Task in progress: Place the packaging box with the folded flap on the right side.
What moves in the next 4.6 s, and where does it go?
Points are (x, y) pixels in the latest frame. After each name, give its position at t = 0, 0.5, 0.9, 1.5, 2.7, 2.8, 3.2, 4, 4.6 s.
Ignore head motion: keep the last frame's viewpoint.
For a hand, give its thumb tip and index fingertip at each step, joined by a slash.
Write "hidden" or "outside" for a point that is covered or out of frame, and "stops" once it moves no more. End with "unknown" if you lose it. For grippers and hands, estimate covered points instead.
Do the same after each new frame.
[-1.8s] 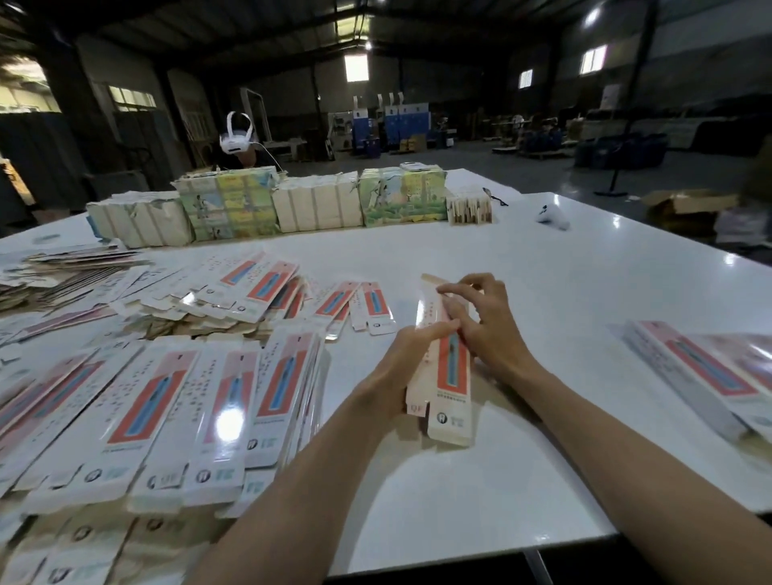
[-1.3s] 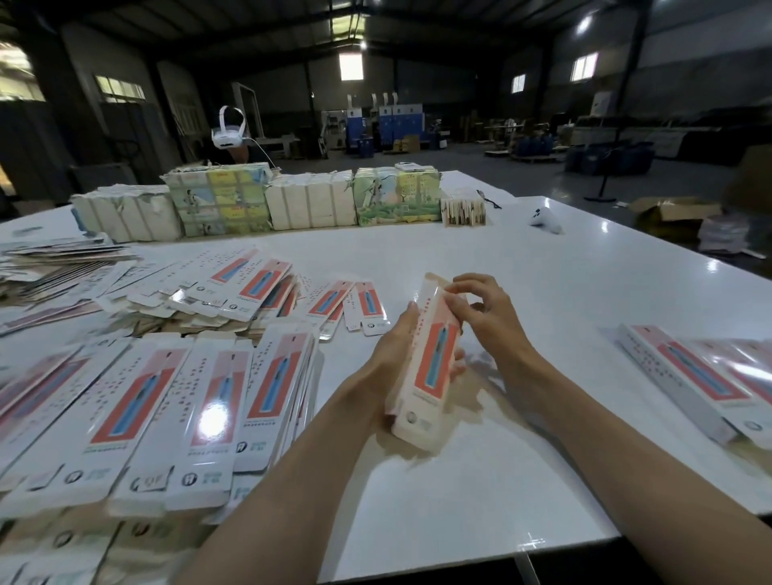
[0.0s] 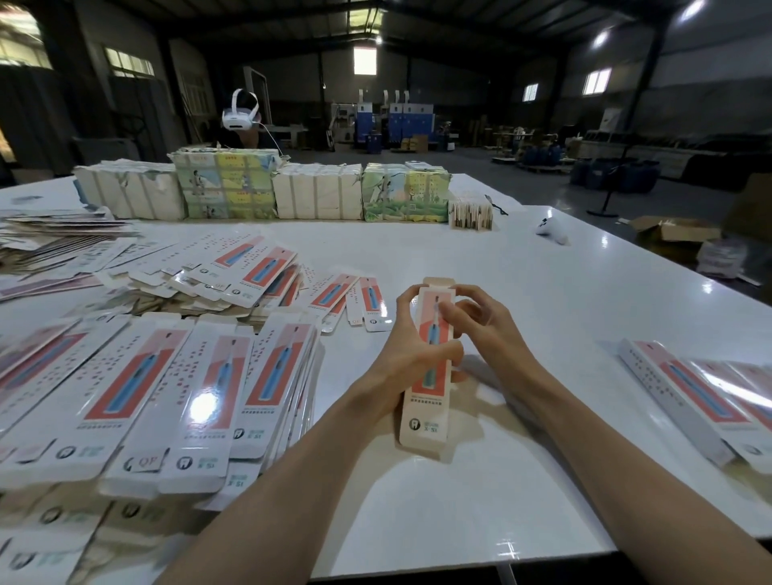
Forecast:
white and red toothbrush packaging box: (429, 362) (441, 372) (440, 375) (438, 380) (432, 377) (429, 374) (427, 375) (541, 349) (693, 415)
left hand: (460, 349)/(426, 283) (480, 360)/(446, 301) (475, 364)/(445, 302) (476, 367)/(445, 298) (475, 359)/(447, 294) (470, 355)/(440, 292) (470, 351)/(433, 296) (485, 353)/(493, 352) (487, 377)/(499, 372)
right hand: (446, 301)/(441, 293) (467, 302)/(458, 299) (467, 294)/(455, 302) (466, 298)/(457, 305) (460, 299)/(454, 303) (455, 301)/(450, 298) (454, 303)/(449, 303) (495, 342)/(508, 301) (642, 373)/(646, 352)

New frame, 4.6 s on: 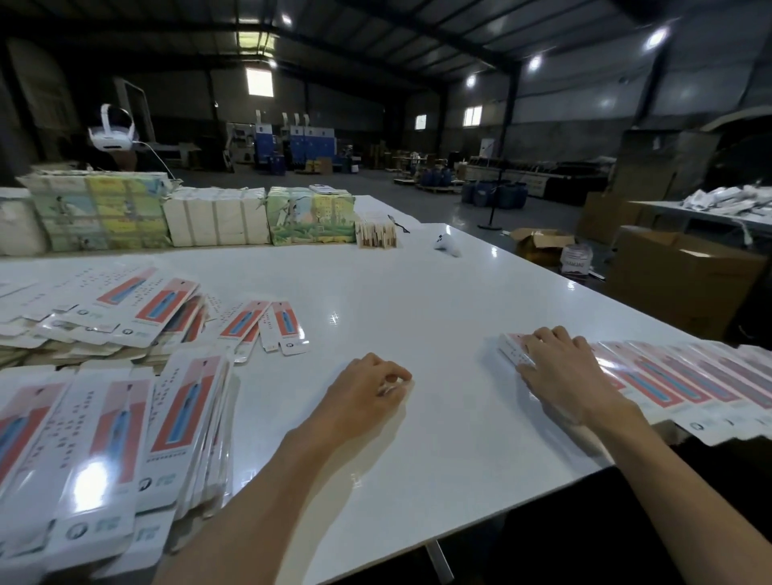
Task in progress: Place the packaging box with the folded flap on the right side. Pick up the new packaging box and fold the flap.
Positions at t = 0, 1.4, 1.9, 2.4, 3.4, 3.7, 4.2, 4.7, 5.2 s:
white and red toothbrush packaging box: (549, 384) (527, 367) stops
white and red toothbrush packaging box: (104, 451) (95, 454) (350, 364) (368, 381) (360, 374) (361, 376) (367, 383) (371, 389) (372, 390)
left hand: (401, 382)/(411, 375) (149, 403)/(80, 368) (363, 327)/(353, 338) (370, 337)/(369, 351) (342, 321)/(373, 336) (346, 310)/(359, 306) (392, 358)/(354, 316) (399, 364)/(367, 322) (403, 367)/(369, 317)
right hand: (521, 358)/(522, 341) (380, 343)/(368, 346) (387, 333)/(375, 337) (371, 319)/(363, 318) (370, 314)/(379, 298) (370, 315)/(378, 306) (378, 311)/(369, 319) (390, 304)/(371, 315) (388, 313)/(376, 318)

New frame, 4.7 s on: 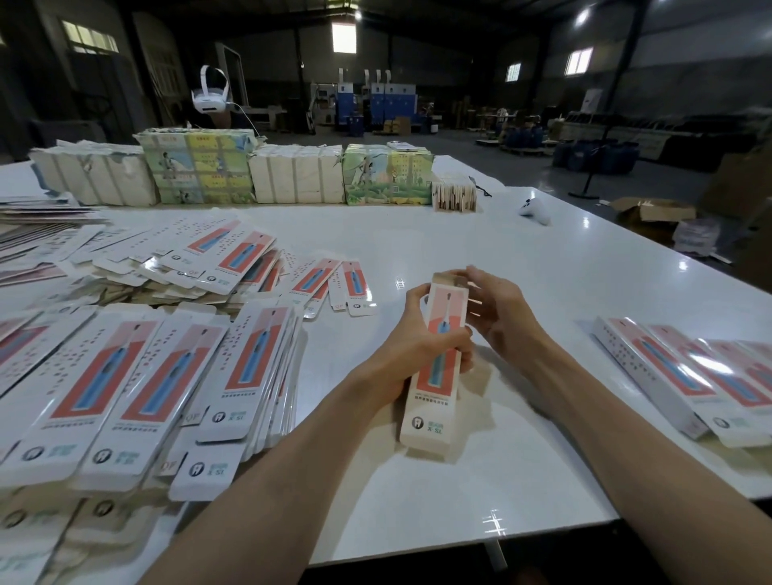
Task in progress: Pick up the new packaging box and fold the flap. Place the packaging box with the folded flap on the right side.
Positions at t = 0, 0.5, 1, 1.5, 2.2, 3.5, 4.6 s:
white and red toothbrush packaging box: (438, 362) (439, 364) (434, 361) (428, 360) (471, 349) (680, 379) (680, 379)
left hand: (471, 338)/(439, 289) (475, 342)/(442, 284) (469, 335)/(437, 277) (459, 331)/(428, 280) (435, 273)/(465, 296) (452, 325)/(456, 325) (154, 364)/(88, 355)
right hand: (466, 271)/(444, 281) (463, 281)/(449, 285) (456, 279)/(443, 276) (442, 289)/(438, 286) (433, 318)/(435, 290) (468, 306)/(462, 297) (465, 315)/(451, 322)

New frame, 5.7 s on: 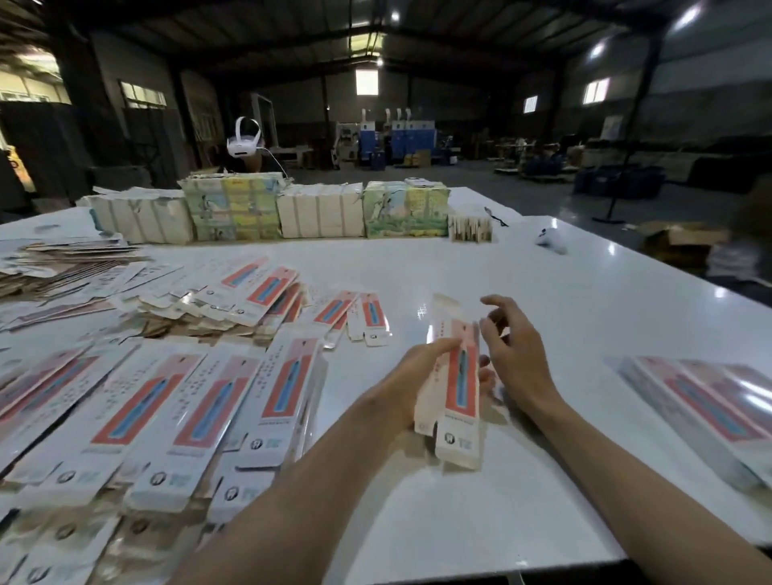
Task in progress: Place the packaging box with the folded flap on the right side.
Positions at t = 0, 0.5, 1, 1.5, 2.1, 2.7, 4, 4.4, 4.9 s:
white and red toothbrush packaging box: (455, 381) (454, 389) (437, 378) (448, 377) (447, 382) (447, 394) (426, 392) (436, 385) (477, 379)
left hand: (466, 337)/(465, 354) (432, 323)/(457, 354) (439, 320)/(461, 352) (430, 312)/(427, 292) (489, 371)/(448, 301) (496, 376)/(460, 321) (480, 369)/(446, 312) (462, 345)/(451, 336) (454, 319)/(480, 328)
right hand: (487, 316)/(480, 304) (461, 325)/(453, 321) (462, 305)/(470, 290) (460, 315)/(473, 299) (461, 314)/(466, 301) (486, 319)/(472, 316) (464, 323)/(455, 317) (457, 325)/(454, 307) (454, 353)/(464, 320)

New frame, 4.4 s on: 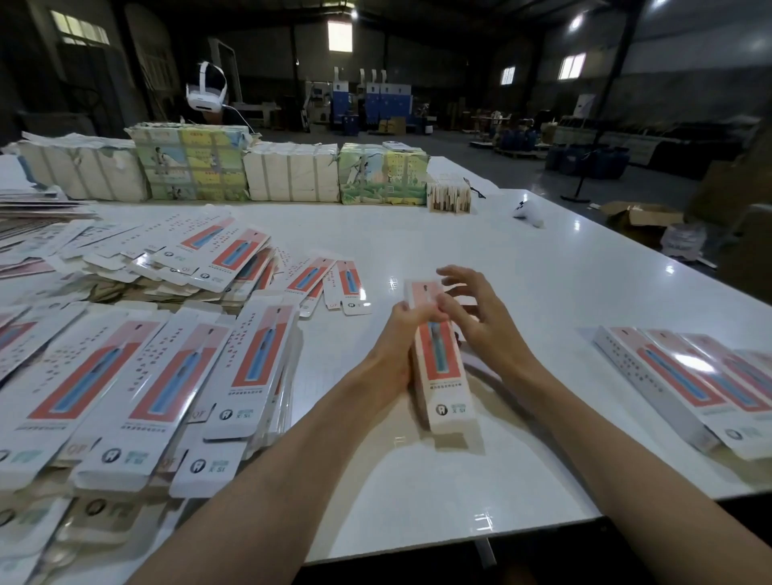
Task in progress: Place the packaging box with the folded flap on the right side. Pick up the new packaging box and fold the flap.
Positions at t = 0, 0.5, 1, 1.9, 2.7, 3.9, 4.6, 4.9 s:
white and red toothbrush packaging box: (438, 356) (475, 343) (653, 386) (663, 376) stops
white and red toothbrush packaging box: (160, 391) (160, 391) (160, 391) (160, 391) (172, 401) (426, 311) (431, 351) (423, 349)
left hand: (446, 315)/(433, 306) (440, 288)/(465, 298) (473, 362)/(489, 363) (455, 310)/(451, 323) (219, 370)/(168, 349) (411, 266)/(423, 284) (403, 283)/(436, 317) (422, 291)/(446, 321)
right hand: (441, 294)/(438, 276) (438, 323)/(448, 289) (603, 359)/(615, 336) (469, 306)/(458, 309) (458, 310)/(446, 316) (465, 300)/(451, 305) (440, 293)/(436, 288) (447, 281)/(440, 282)

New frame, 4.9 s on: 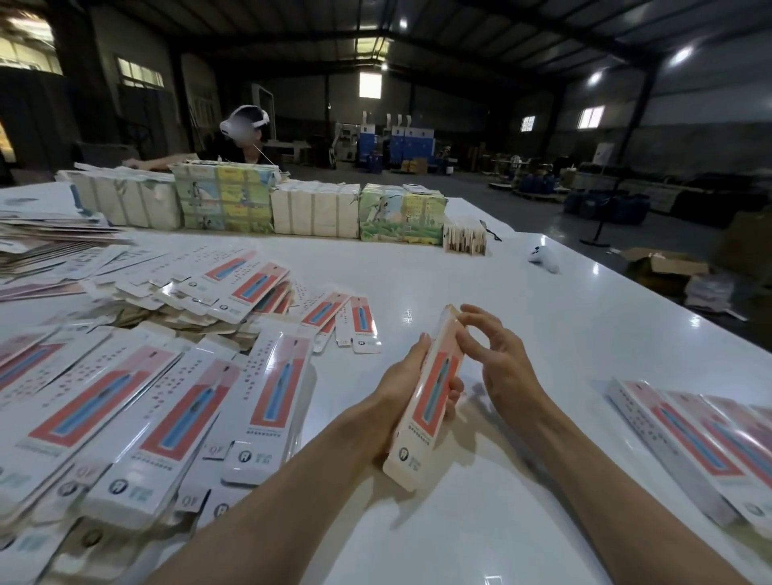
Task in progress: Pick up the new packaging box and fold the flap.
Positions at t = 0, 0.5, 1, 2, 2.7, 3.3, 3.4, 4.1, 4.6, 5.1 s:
white and red toothbrush packaging box: (429, 396) (426, 384) (434, 390) (432, 412) (432, 412) (429, 412) (437, 409) (518, 377) (677, 447) (651, 437)
left hand: (431, 335)/(455, 367) (414, 333)/(426, 336) (469, 365)/(427, 306) (469, 392)/(442, 328) (473, 389)/(442, 321) (465, 386)/(433, 323) (469, 378)/(429, 322) (469, 376)/(484, 378) (480, 415)/(497, 421) (483, 379)/(479, 424)
right hand: (457, 327)/(450, 327) (448, 330)/(456, 313) (450, 334)/(449, 312) (469, 325)/(454, 330) (467, 331)/(450, 330) (454, 337)/(445, 333) (455, 335)/(447, 324) (486, 369)/(497, 336) (637, 409)/(645, 386) (477, 344)/(476, 353)

